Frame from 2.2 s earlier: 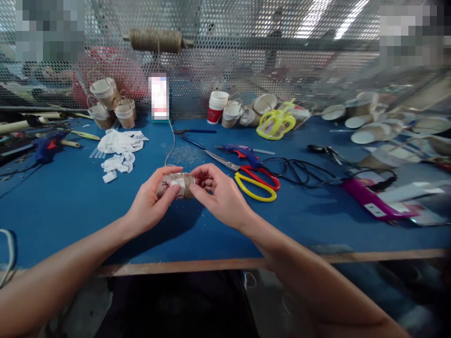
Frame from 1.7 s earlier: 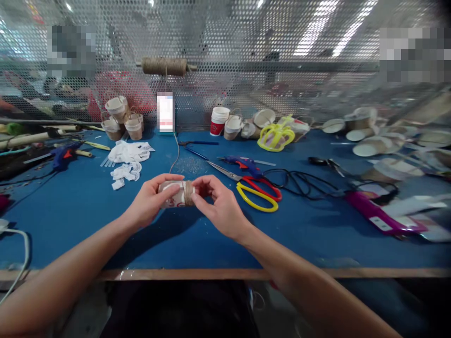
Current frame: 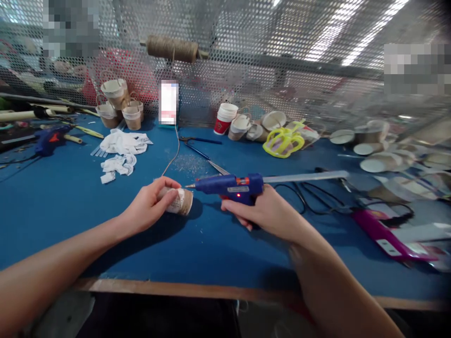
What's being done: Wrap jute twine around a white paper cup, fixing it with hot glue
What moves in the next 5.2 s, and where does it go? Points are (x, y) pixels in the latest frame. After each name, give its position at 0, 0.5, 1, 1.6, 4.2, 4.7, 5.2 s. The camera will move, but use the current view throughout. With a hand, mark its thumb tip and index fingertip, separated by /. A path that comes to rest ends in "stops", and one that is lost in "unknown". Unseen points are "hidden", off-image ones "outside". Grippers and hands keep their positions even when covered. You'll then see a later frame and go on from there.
blue hot glue gun: (236, 188) (236, 199) (238, 201) (236, 205) hidden (238, 200) (239, 200)
right hand: (222, 202)/(228, 207) (221, 208)/(236, 219) (223, 210)/(232, 219) (225, 211)/(231, 225) unknown

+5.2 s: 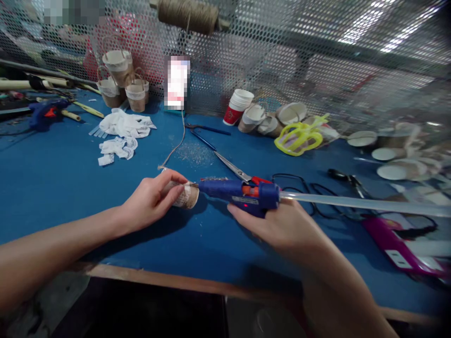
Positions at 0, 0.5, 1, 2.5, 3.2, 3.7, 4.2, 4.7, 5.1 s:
white paper cup wrapped with twine: (185, 195) (185, 195) (183, 194) (182, 190) (182, 194) (187, 201) (193, 214) (189, 209) (190, 213)
blue hot glue gun: (247, 195) (247, 196) (248, 197) (242, 205) (262, 149) (260, 155) (257, 162) stops
jute twine strand: (174, 150) (174, 150) (174, 150) (174, 150) (174, 150) (174, 150) (192, 158) (206, 149) (201, 153)
left hand: (181, 188)/(185, 184) (181, 187)/(185, 184) (181, 184)/(184, 183) (179, 178)/(182, 180) (179, 184)/(183, 184) (183, 195)/(189, 191) (188, 208)/(198, 197) (191, 196)/(193, 189) (192, 203)/(194, 195)
right hand: (232, 203)/(233, 215) (234, 208)/(232, 214) (236, 206)/(232, 215) (235, 213)/(234, 224) (255, 155)/(256, 165) (232, 152)/(234, 170) (198, 174)/(199, 179) (209, 167)/(210, 170) (203, 171)/(205, 174)

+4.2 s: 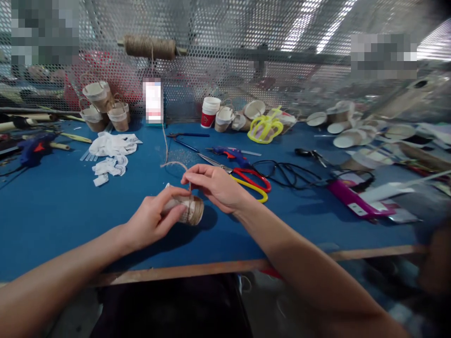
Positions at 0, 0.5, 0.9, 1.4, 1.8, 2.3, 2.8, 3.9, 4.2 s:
white paper cup wrapped with twine: (187, 209) (183, 206) (185, 209) (186, 210) (186, 209) (187, 210) (168, 188) (167, 188) (174, 185)
jute twine strand: (178, 163) (188, 154) (185, 158) (181, 163) (178, 168) (177, 172) (170, 162) stops
left hand: (182, 205)/(189, 194) (183, 195)/(184, 189) (185, 200)/(186, 194) (182, 205)/(185, 197) (180, 209)/(185, 199) (180, 208)/(185, 199) (165, 172)/(167, 171) (162, 174)/(167, 172) (172, 185)/(174, 173)
right hand: (185, 175)/(187, 179) (192, 168)/(194, 170) (189, 172)/(191, 174) (186, 178)/(188, 181) (184, 184)/(184, 187) (180, 187)/(183, 191) (179, 188)/(184, 187) (180, 196)/(183, 189) (186, 178)/(191, 182)

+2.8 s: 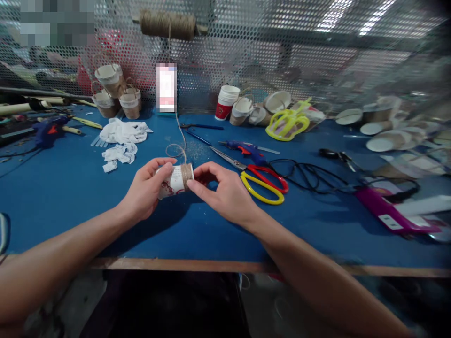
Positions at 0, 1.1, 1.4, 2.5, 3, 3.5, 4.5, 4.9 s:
white paper cup wrapped with twine: (177, 179) (176, 180) (184, 178) (189, 192) stops
blue hot glue gun: (248, 150) (248, 150) (248, 150) (248, 150) (247, 150) (254, 141) (245, 176) (247, 177)
left hand: (175, 163)/(177, 162) (172, 164)/(177, 163) (182, 177)/(185, 165) (186, 188)/(191, 180) stops
right hand: (189, 181)/(194, 180) (189, 189)/(192, 182) (198, 171)/(202, 176) (259, 137)/(257, 137) (246, 148)/(248, 149) (239, 158)/(234, 165) (231, 191)/(257, 200) (233, 191)/(257, 196)

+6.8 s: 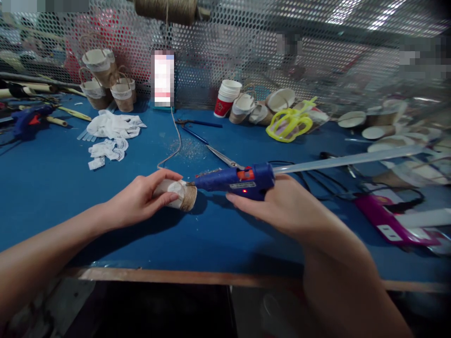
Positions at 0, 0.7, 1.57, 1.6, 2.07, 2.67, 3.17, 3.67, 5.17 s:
white paper cup wrapped with twine: (178, 194) (178, 195) (178, 195) (178, 195) (178, 195) (179, 193) (185, 201) (185, 203) (187, 196)
blue hot glue gun: (242, 180) (242, 182) (240, 180) (240, 179) (256, 138) (246, 147) (252, 148) stops
jute twine strand: (175, 152) (175, 152) (175, 152) (175, 152) (175, 152) (175, 152) (173, 160) (178, 160) (181, 161)
left hand: (176, 193)/(181, 181) (176, 193)/(181, 182) (176, 193)/(181, 181) (176, 193)/(181, 181) (176, 193)/(180, 180) (176, 194)/(181, 167) (179, 209)/(189, 168) (181, 207)/(187, 167) (176, 208)/(186, 170)
right hand: (230, 192)/(240, 202) (229, 194)/(242, 204) (228, 190)/(239, 201) (227, 190)/(239, 201) (243, 150)/(246, 156) (241, 143)/(247, 142) (187, 183)/(184, 184) (188, 182)/(190, 182) (200, 162)/(190, 165)

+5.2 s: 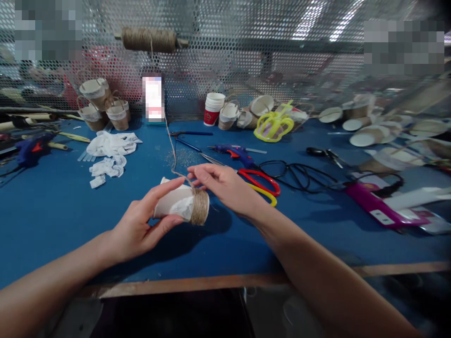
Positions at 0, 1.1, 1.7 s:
white paper cup wrapped with twine: (185, 203) (176, 199) (177, 200)
left hand: (176, 216)/(181, 179) (178, 207)/(179, 187) (177, 208)/(179, 188)
right hand: (193, 170)/(185, 174) (223, 143)/(222, 147) (234, 151)/(235, 149)

